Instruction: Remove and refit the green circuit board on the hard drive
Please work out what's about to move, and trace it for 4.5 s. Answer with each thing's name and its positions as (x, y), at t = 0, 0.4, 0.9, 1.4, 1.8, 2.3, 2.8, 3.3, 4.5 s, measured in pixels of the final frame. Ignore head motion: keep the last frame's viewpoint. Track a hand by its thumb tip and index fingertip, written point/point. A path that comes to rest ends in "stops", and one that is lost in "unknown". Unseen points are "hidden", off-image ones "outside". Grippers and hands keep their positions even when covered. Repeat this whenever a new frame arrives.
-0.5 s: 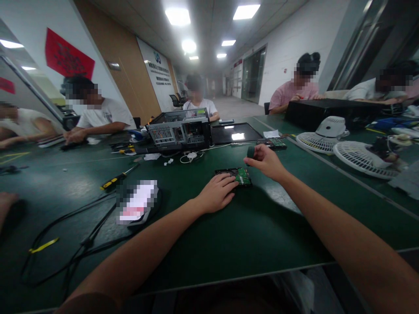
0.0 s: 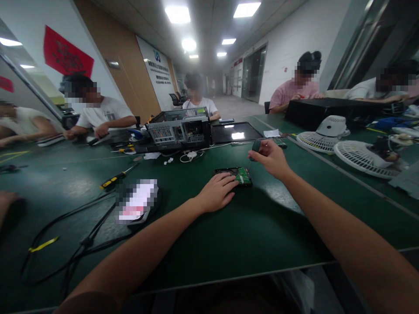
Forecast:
dark green-handled screwdriver: (256, 148) (280, 148) (291, 160) (286, 159) (282, 158) (278, 159) (270, 165) (280, 163) (252, 176)
right hand: (249, 154)/(256, 147) (274, 148)/(276, 145) (288, 161)/(288, 158) unknown

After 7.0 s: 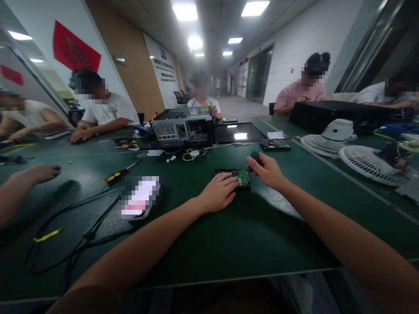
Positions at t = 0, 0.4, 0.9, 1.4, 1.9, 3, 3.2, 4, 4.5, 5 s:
right hand: (247, 159)/(250, 164) (246, 161)/(249, 165) (249, 157)/(242, 158) (254, 152)/(245, 161) (256, 154)/(250, 160) (255, 154)/(247, 162) stops

